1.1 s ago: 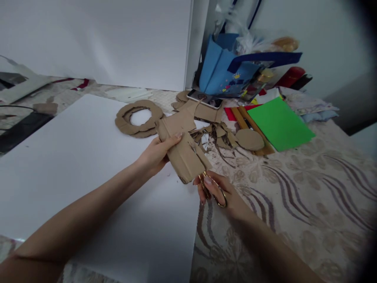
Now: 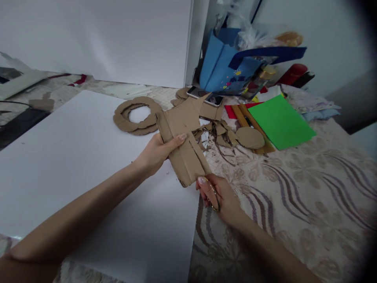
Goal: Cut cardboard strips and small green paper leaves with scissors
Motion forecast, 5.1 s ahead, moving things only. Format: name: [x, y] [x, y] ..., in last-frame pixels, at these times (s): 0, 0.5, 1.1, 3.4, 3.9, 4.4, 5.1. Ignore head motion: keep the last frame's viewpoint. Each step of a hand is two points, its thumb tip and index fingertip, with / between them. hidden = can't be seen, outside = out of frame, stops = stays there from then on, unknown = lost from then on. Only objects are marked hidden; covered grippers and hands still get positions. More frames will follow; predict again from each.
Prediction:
gold-handled scissors: [206, 180] [204, 189] [207, 190] hidden [207, 180] [204, 182] [218, 185]
large notched cardboard piece: [183, 139] [183, 141] [186, 146] [187, 147] [189, 153] [186, 151] [170, 127]
left hand: [187, 136]/[188, 132] [181, 131]/[183, 132] [184, 134]/[186, 133] [188, 139]/[190, 137] [190, 143]/[193, 142] [189, 140]/[190, 140] [169, 129]/[171, 132]
right hand: [198, 178]/[198, 193] [195, 185]/[195, 193] [201, 190]/[201, 202] unknown

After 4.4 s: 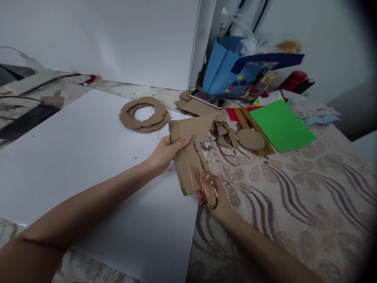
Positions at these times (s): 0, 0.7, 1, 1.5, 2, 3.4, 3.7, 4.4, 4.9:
gold-handled scissors: [205, 178] [219, 181] [211, 178] [206, 175] [204, 174] hidden [213, 163] [200, 164] [198, 167]
large notched cardboard piece: [189, 147] [174, 124] [188, 143] [189, 150] [189, 150] [201, 144] [196, 140] [185, 145] [181, 145]
left hand: [192, 136]/[193, 138] [173, 126]/[175, 129] [187, 140]/[184, 146] [191, 147]/[178, 151] [191, 145]/[178, 152] [203, 159]/[204, 155] [195, 150]/[195, 149] [177, 157]/[179, 159] [175, 157]/[179, 159]
right hand: [201, 170]/[201, 191] [225, 187]/[209, 195] [209, 183]/[206, 192] [203, 179]/[198, 187] [203, 178]/[203, 189] unknown

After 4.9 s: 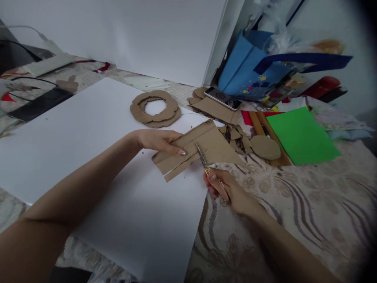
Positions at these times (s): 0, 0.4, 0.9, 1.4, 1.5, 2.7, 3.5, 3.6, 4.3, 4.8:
gold-handled scissors: [207, 171] [206, 170] [240, 167] [245, 172] [245, 173] [271, 183] [266, 183] [250, 183] [231, 185] [231, 185]
large notched cardboard piece: [194, 146] [193, 146] [198, 121] [213, 142] [211, 140] [179, 119] stops
small cardboard strips: hidden hidden hidden hidden hidden [221, 166] [200, 150] [200, 145] [211, 152] [206, 157]
left hand: [186, 157]/[189, 160] [186, 157]/[189, 159] [196, 133]/[198, 132] [211, 149]/[207, 152] [210, 148]/[205, 150] [224, 187]/[210, 174] [205, 150]/[200, 153] [203, 146]/[200, 147] [209, 154]/[204, 155] [213, 162]/[207, 162]
right hand: [206, 173]/[210, 189] [205, 172]/[208, 187] [218, 167]/[213, 171] [210, 168]/[212, 179] [211, 167]/[213, 178] [220, 168]/[222, 177] [239, 160]/[224, 171] [229, 165]/[215, 175] [215, 175]/[208, 186] [215, 175]/[209, 189]

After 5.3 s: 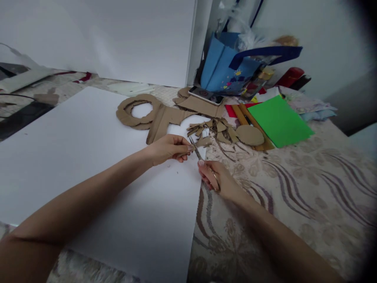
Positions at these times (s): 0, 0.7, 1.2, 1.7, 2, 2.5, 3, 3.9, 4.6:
gold-handled scissors: [202, 162] [230, 151] [238, 153] stops
small cardboard strips: [190, 149] [184, 138] [183, 135] [186, 135] [196, 147] [195, 148] [195, 149] [197, 150] [198, 152]
left hand: [195, 150]/[191, 151] [184, 143]/[185, 137] [183, 140]/[183, 137] [187, 140]/[186, 138] [196, 150]/[195, 148] [197, 152]/[195, 152] [198, 154]/[197, 153] [198, 157]/[198, 156] [198, 163]/[199, 150]
right hand: [197, 160]/[204, 178] [230, 157]/[236, 163] [206, 122]/[210, 127] [203, 122]/[205, 131] [200, 145]/[203, 154] [199, 148]/[202, 156] [199, 150]/[201, 157] [197, 153]/[201, 158] [195, 156]/[197, 159]

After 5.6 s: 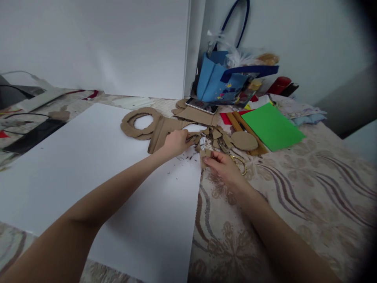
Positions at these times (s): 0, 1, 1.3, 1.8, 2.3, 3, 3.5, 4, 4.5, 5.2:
small cardboard strips: [205, 158] [202, 156] [202, 157] [201, 156] [201, 157] [195, 156] [190, 154] stops
left hand: [193, 142]/[189, 141] [199, 155]/[199, 158] [200, 157]/[200, 159] [200, 158]/[201, 158] [199, 159]/[201, 158] [199, 160]/[201, 158] [188, 144]/[198, 150] [188, 145]/[201, 153] [196, 161]/[201, 157] [185, 141]/[200, 151]
right hand: [203, 157]/[204, 160] [203, 157]/[207, 162] [202, 157]/[206, 163] [205, 155]/[210, 165] [204, 157]/[206, 162] [203, 138]/[201, 139] [196, 135]/[194, 134] [194, 150]/[197, 148] [201, 132]/[201, 133] [192, 147]/[192, 150]

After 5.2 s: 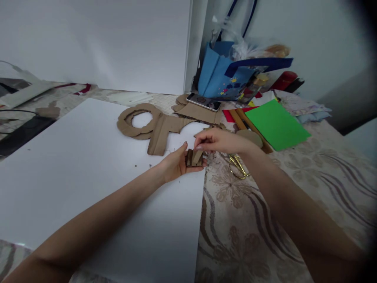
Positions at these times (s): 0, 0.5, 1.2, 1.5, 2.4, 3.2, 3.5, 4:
small cardboard strips: [195, 158] [193, 155] [192, 155] [192, 156] [191, 151] [201, 165] [201, 166] [206, 175]
left hand: [188, 142]/[205, 152] [196, 155]/[203, 154] [191, 147]/[201, 151] [194, 148]/[201, 151] [196, 156]/[196, 152] [204, 164]/[207, 160] [210, 172]/[210, 165] [214, 185]/[215, 180]
right hand: [197, 149]/[197, 152] [201, 138]/[205, 135] [202, 134]/[205, 135] [194, 152]/[197, 148] [200, 133]/[203, 135] [211, 161]/[214, 163] stops

